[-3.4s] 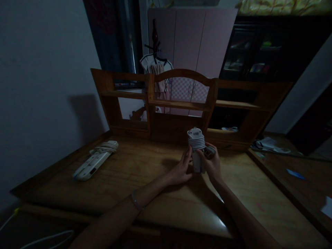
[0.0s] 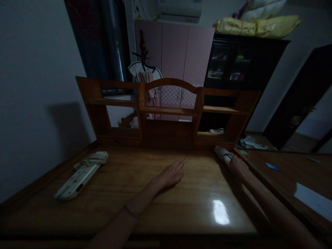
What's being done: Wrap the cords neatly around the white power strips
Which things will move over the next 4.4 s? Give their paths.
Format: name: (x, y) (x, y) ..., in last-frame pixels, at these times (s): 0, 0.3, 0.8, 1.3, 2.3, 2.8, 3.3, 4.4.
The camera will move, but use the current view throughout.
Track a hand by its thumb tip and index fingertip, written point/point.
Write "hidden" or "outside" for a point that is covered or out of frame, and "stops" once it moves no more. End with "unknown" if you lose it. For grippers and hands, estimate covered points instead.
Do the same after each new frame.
white power strip with cream cord: (82, 176) (82, 176) (82, 176) (82, 176) (90, 171) (176, 151) (181, 159) (180, 161)
left hand: (184, 174)/(188, 159) (184, 175)/(188, 159) (185, 174)/(188, 159) (181, 164)/(182, 158) (107, 169)/(98, 163) (173, 159)/(171, 146) (177, 167)/(178, 156) (181, 169)/(176, 153)

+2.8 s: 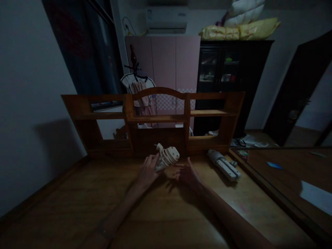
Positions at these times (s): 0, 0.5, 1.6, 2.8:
white power strip with cream cord: (163, 160) (168, 169) stops
left hand: (162, 169)/(159, 155) (167, 178)/(167, 165) (170, 179)/(166, 162) (170, 180)/(167, 162)
right hand: (188, 158)/(176, 169) (180, 164)/(178, 161) (183, 165)/(182, 162) (187, 165)/(190, 164)

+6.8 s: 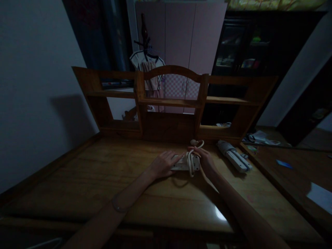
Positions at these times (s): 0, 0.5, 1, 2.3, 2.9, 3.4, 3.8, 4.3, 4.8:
white power strip with cream cord: (182, 163) (173, 151) (174, 149) (186, 171) (179, 156) (160, 144) stops
left hand: (177, 170)/(185, 154) (172, 159)/(171, 142) (172, 156)/(168, 138) (181, 173)/(188, 159) (175, 164)/(176, 144) (167, 148)/(160, 141) (169, 150)/(162, 145) stops
right hand: (196, 148)/(191, 149) (195, 150)/(198, 147) (188, 156)/(185, 153) (201, 150)/(195, 148) (208, 142)/(201, 143) (193, 149)/(186, 164) (180, 175)/(195, 192) (181, 165)/(180, 164) (186, 162)/(181, 159)

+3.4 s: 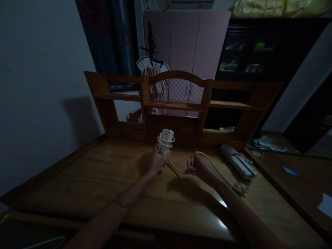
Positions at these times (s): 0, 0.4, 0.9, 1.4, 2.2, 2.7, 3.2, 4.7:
white power strip with cream cord: (164, 147) (166, 147) (165, 147) (166, 147) (165, 146) (176, 149) (189, 173) (161, 145)
left hand: (170, 151)/(163, 144) (172, 152)/(165, 147) (172, 152)/(167, 146) (172, 153)/(166, 147) (172, 152)/(165, 143) (178, 161)/(170, 140) (181, 176)/(191, 163) (167, 149)/(158, 140)
right hand: (197, 153)/(189, 167) (184, 178)/(198, 196) (184, 168)/(183, 167) (189, 166)/(184, 162) (206, 151)/(203, 150) (185, 165)/(181, 154) unknown

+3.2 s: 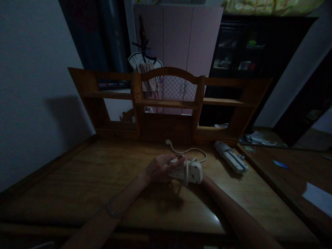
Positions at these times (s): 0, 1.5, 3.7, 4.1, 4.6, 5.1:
white power strip with cream cord: (183, 171) (154, 144) (165, 144) (166, 144) (173, 151) (169, 161)
left hand: (175, 175)/(184, 161) (161, 148)/(151, 139) (168, 154)/(158, 137) (169, 155)/(160, 139) (174, 162)/(168, 142) (173, 153)/(174, 154)

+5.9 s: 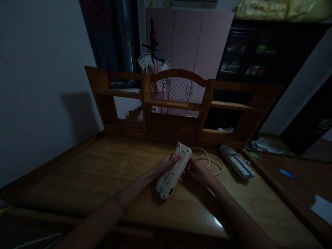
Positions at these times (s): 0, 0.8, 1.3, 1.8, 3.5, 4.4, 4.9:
white power strip with cream cord: (174, 171) (171, 165) (165, 160) (173, 150) (169, 153) (156, 143) (158, 142)
left hand: (181, 155)/(185, 160) (175, 148)/(181, 157) (173, 147)/(173, 148) (180, 156)/(175, 150) unknown
right hand: (186, 168)/(185, 165) (185, 162)/(185, 166) (188, 161)/(190, 163) (185, 165)/(187, 167) (186, 159)/(183, 159) (187, 173)/(186, 176) (190, 161)/(189, 158)

